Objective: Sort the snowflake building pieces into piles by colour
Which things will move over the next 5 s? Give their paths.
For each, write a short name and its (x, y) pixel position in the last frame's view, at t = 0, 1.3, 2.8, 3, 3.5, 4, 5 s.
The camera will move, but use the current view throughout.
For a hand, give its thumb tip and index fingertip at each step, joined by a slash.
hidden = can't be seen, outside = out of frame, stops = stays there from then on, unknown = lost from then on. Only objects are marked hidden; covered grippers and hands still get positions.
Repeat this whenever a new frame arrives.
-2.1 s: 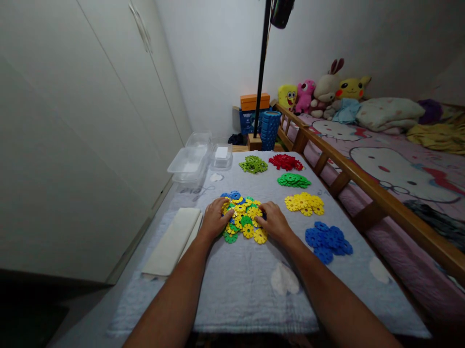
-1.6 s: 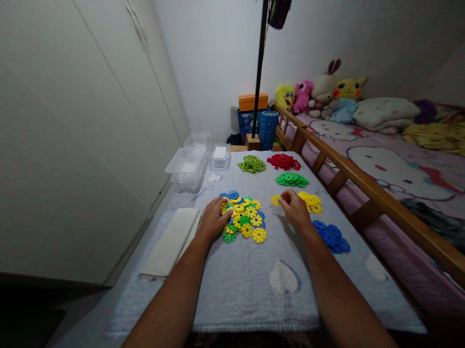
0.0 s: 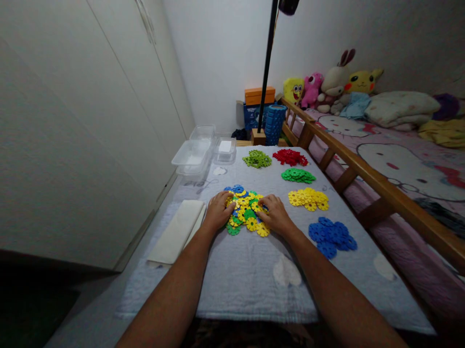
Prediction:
yellow snowflake piece: (257, 206) (314, 196) (308, 196) (306, 196) hidden hidden hidden
right hand: (258, 211)/(257, 206) (320, 193)/(316, 191) (310, 195)/(308, 194) (309, 198)/(308, 198) (298, 201)/(296, 198) (307, 198)/(304, 192) (294, 199)/(291, 195)

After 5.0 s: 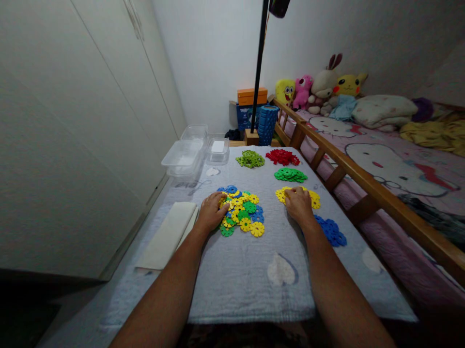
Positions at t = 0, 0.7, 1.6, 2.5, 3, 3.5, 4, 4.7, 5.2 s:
yellow snowflake piece: (254, 199) (254, 199) (254, 199) (253, 199) (286, 191) (296, 192) hidden hidden hidden
green snowflake piece: (250, 207) (250, 207) (250, 207) (250, 207) (250, 207) (250, 207) (250, 207) (274, 194) (311, 192)
right hand: (287, 198)/(283, 195) (289, 195)/(285, 190) (293, 198)/(289, 191) (256, 205)/(249, 200) (288, 191)/(283, 188) (298, 192)/(294, 189) (252, 211)/(250, 203) (278, 195)/(276, 190) (316, 192)/(313, 190)

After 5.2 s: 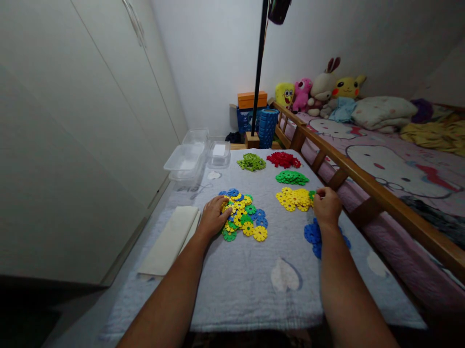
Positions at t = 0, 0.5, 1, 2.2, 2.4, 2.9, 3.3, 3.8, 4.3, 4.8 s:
green snowflake piece: (313, 195) (305, 181) (301, 170) hidden hidden hidden hidden hidden hidden hidden
yellow snowflake piece: hidden hidden hidden hidden hidden hidden (247, 201) (247, 201) (255, 202) (291, 194)
right hand: (318, 195)/(315, 193) (308, 183)/(308, 181) (305, 172)/(303, 169) (291, 171)/(287, 169) unknown

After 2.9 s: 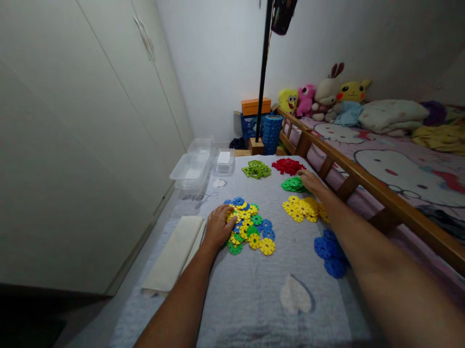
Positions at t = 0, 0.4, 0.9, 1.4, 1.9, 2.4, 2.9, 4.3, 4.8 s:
yellow snowflake piece: hidden (253, 211) (253, 211) (261, 212) (298, 203) hidden hidden hidden hidden
yellow snowflake piece: hidden hidden hidden hidden hidden hidden hidden (276, 203) (323, 202)
right hand: (299, 176)/(295, 175) (267, 210)/(261, 205) (254, 216)/(252, 212) (261, 210)/(257, 212) (304, 200)/(301, 199) (305, 202)/(300, 200) (279, 206)/(273, 205) (281, 202)/(278, 203) (326, 201)/(323, 200)

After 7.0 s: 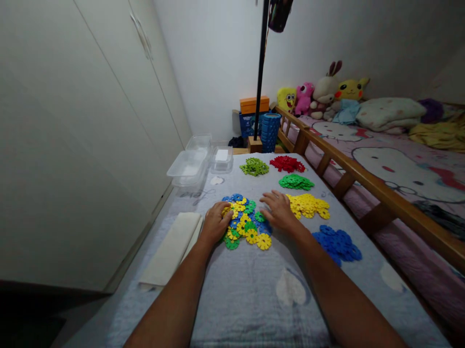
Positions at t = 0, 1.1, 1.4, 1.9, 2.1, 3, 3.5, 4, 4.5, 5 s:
yellow snowflake piece: hidden (247, 210) (247, 212) (257, 209) (262, 203) (307, 199) hidden hidden hidden hidden
yellow snowflake piece: (264, 242) (264, 242) (264, 242) (264, 242) (264, 242) (264, 242) (264, 242) (264, 242) (263, 231) (262, 216)
left hand: (231, 211)/(232, 207) (232, 213)/(233, 207) (233, 213)/(233, 207) (233, 214)/(231, 206) (232, 214)/(231, 207) (232, 214)/(232, 207) (230, 210)/(231, 205) (240, 221)/(231, 203) (239, 253)/(234, 207) (243, 224)/(237, 203)
right hand: (262, 210)/(259, 201) (250, 215)/(244, 207) (250, 214)/(246, 212) (258, 205)/(256, 209) (265, 198)/(263, 203) (312, 197)/(308, 196) (260, 217)/(257, 215) (263, 220)/(258, 207) (262, 240)/(254, 214) (260, 220)/(255, 206)

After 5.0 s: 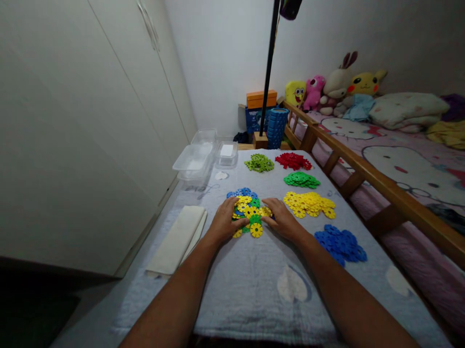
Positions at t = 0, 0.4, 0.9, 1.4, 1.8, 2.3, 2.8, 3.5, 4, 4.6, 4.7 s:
yellow snowflake piece: (266, 213) (265, 213) (265, 211) (275, 204) (327, 198) (321, 201) hidden hidden hidden hidden hidden
yellow snowflake piece: hidden hidden hidden (265, 215) (265, 215) (265, 215) (265, 215) (268, 209) (304, 201) hidden hidden
left hand: (246, 220)/(241, 199) (250, 232)/(242, 201) (243, 214)/(239, 201) (238, 208)/(239, 202) (238, 208)/(239, 202) (238, 208)/(239, 203) (238, 208)/(239, 203) (235, 206)/(237, 202) (237, 207)/(237, 203) stops
right hand: (263, 217)/(259, 203) (266, 217)/(263, 212) (267, 212)/(263, 213) (276, 204)/(272, 201) (330, 195)/(329, 194) (324, 198)/(323, 198) (308, 193)/(305, 192) (271, 207)/(268, 211) (309, 196)/(305, 198) (280, 206)/(277, 206) (272, 214)/(270, 212)

